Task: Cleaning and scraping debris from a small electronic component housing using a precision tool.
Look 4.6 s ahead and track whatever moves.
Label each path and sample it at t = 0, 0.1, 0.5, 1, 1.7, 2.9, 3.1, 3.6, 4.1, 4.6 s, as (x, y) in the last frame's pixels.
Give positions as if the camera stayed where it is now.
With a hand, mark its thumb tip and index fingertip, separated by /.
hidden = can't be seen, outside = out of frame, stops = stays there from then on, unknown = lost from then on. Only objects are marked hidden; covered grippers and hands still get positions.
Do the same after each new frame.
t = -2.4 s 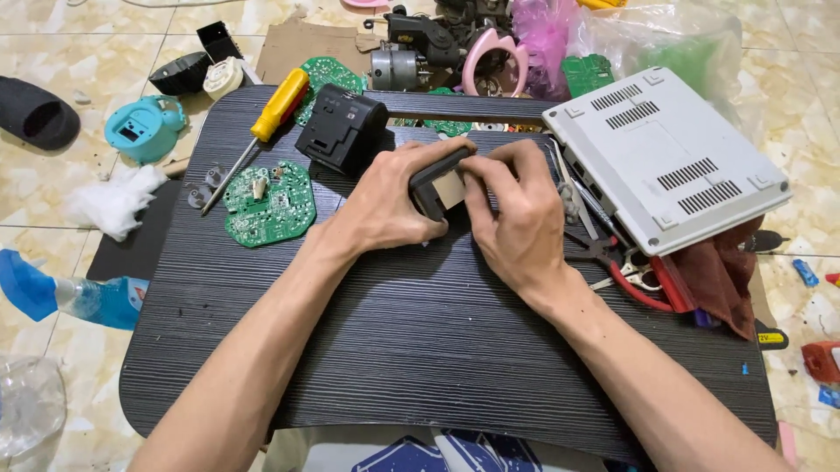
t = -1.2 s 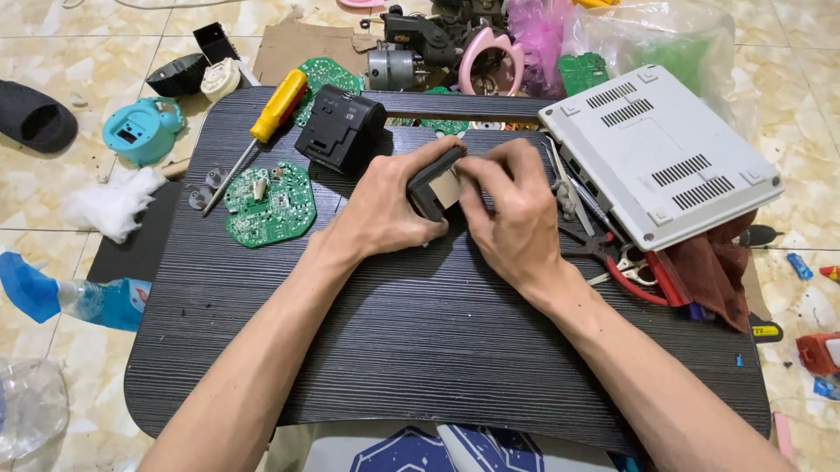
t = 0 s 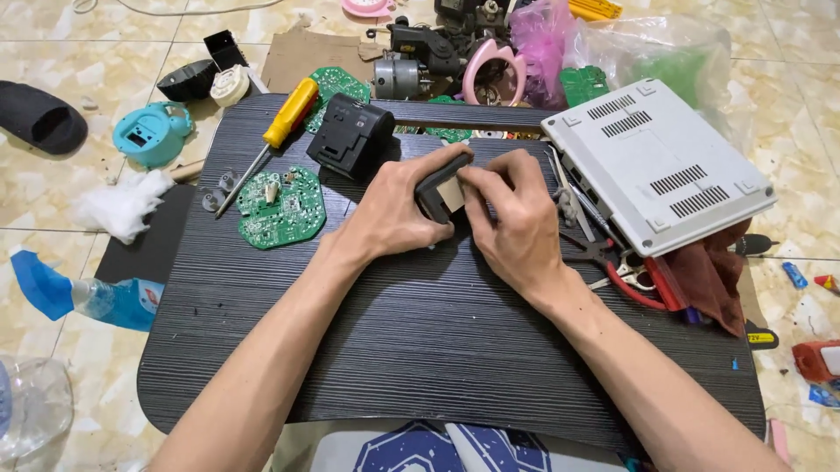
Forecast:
right hand: (467, 182)/(460, 176) (474, 177)/(465, 172) (467, 183)/(459, 179) (475, 176)/(468, 171) (482, 172)/(473, 167) (476, 175)/(468, 172) (478, 171)/(470, 169) (470, 179)/(462, 176) (476, 173)/(467, 172) (480, 169)/(470, 166)

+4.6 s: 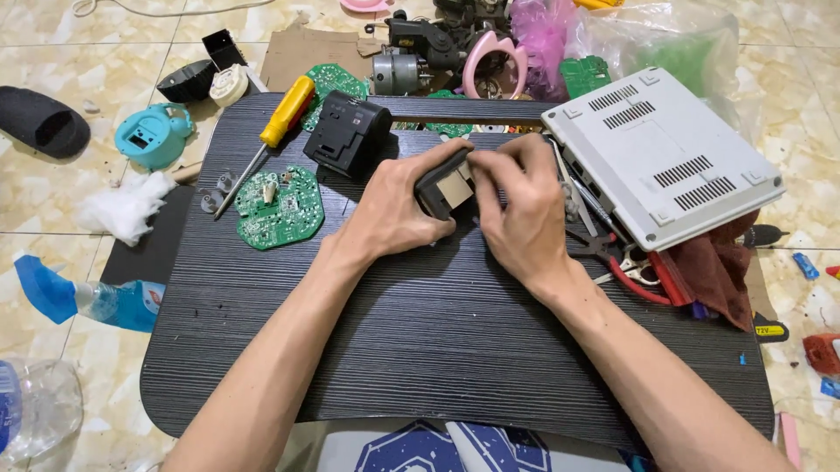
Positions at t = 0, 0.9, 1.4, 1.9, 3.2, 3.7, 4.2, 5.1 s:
left hand: (450, 224)/(470, 138) (469, 223)/(473, 136) (446, 159)/(466, 139) (450, 152)/(464, 141) (439, 210)/(470, 144) (440, 210)/(470, 144) (441, 207)/(470, 144) (447, 202)/(468, 145)

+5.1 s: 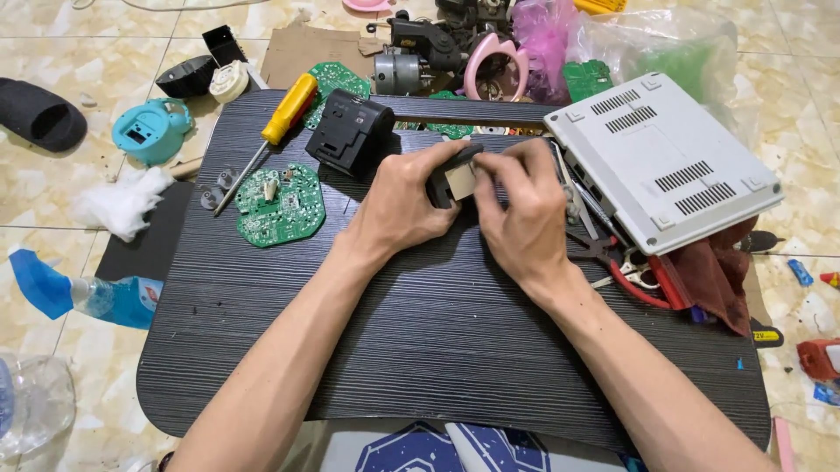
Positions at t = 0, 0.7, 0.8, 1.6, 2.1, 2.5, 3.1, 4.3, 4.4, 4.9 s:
left hand: (450, 199)/(472, 142) (438, 186)/(467, 144) (437, 185)/(465, 146) (435, 189)/(458, 149) (436, 191)/(451, 154) stops

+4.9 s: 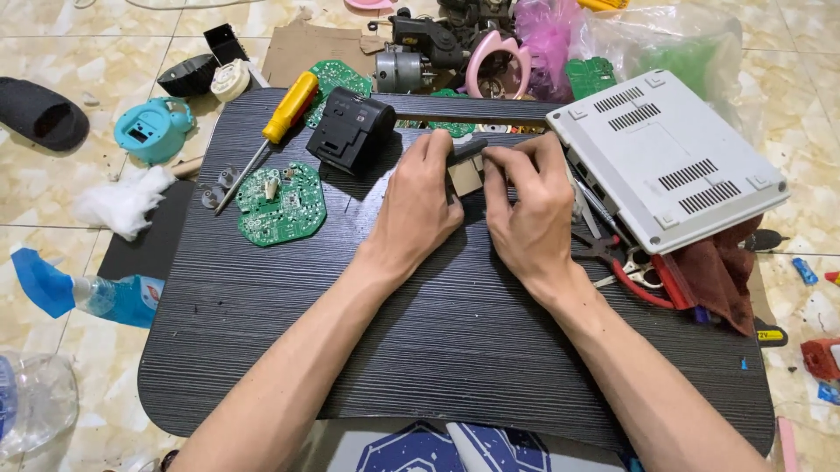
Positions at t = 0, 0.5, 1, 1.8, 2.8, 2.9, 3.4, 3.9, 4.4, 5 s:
right hand: (494, 158)/(486, 155) (491, 162)/(484, 157) (483, 166)/(476, 160) (494, 159)/(487, 154) (490, 162)/(482, 159) (487, 161)/(482, 155) (476, 165)/(469, 160) (495, 155)/(490, 145) (492, 159)/(490, 151) (491, 163)/(487, 158)

